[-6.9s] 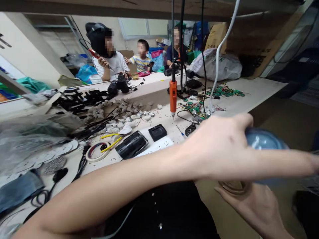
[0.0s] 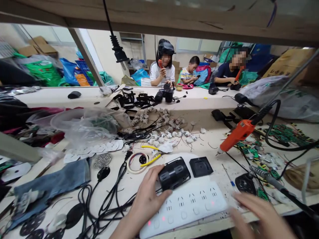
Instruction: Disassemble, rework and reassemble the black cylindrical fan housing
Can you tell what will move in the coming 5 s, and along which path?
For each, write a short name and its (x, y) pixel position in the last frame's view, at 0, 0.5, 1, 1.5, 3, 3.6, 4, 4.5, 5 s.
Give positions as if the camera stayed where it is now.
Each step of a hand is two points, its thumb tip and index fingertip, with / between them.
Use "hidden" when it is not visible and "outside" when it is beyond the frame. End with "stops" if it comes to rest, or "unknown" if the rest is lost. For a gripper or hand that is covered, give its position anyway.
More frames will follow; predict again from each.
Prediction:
black housing cover shell: (174, 172) (168, 168) (168, 168) (169, 168) (205, 137) (207, 143) stops
black fan housing body with wiring: (176, 181) (165, 180) (166, 179) (166, 178) (169, 168) (168, 169) (155, 168) stops
clear faceted lens: hidden hidden hidden hidden hidden hidden hidden (153, 168) (143, 169)
left hand: (166, 188)/(165, 167) (160, 189)/(160, 167) (162, 187)/(157, 165) (162, 186)/(158, 168) (169, 184)/(157, 169) (169, 186)/(159, 167) (154, 168)/(153, 165) (147, 164)/(155, 161) (138, 162)/(149, 165)
right hand: (208, 177)/(207, 171) (165, 182)/(172, 156) (166, 180)/(172, 156) (168, 180)/(173, 156) (199, 143)/(206, 134) (188, 153)/(192, 149) (176, 153)/(176, 140) (156, 174)/(144, 156) (173, 142)/(173, 145)

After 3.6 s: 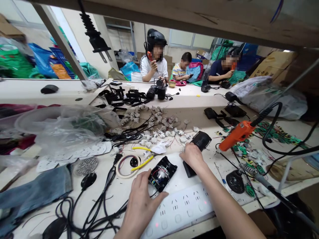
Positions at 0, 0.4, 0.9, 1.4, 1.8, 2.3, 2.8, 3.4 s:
black fan housing body with wiring: (162, 175) (148, 181) (148, 181) (148, 181) (148, 181) (148, 181) (148, 181) hidden
clear faceted lens: hidden hidden (145, 174) (135, 175) (138, 176) (143, 179) (147, 181) (151, 186)
white wiping tissue: (159, 148) (159, 148) (159, 148) (159, 145) (140, 180) (144, 181) (151, 169) hidden
left hand: (163, 189)/(152, 169) (147, 173)/(146, 169) (139, 170)/(148, 165) (130, 167)/(141, 169) (136, 173)/(142, 172) (143, 177)/(147, 171) (152, 185)/(141, 156) (154, 188)/(150, 157)
right hand: (182, 152)/(186, 148) (170, 154)/(170, 141) (149, 180)/(135, 162) (167, 142)/(167, 146) (143, 174)/(138, 179) (152, 184)/(144, 191) (159, 168)/(154, 174) (156, 173)/(148, 181)

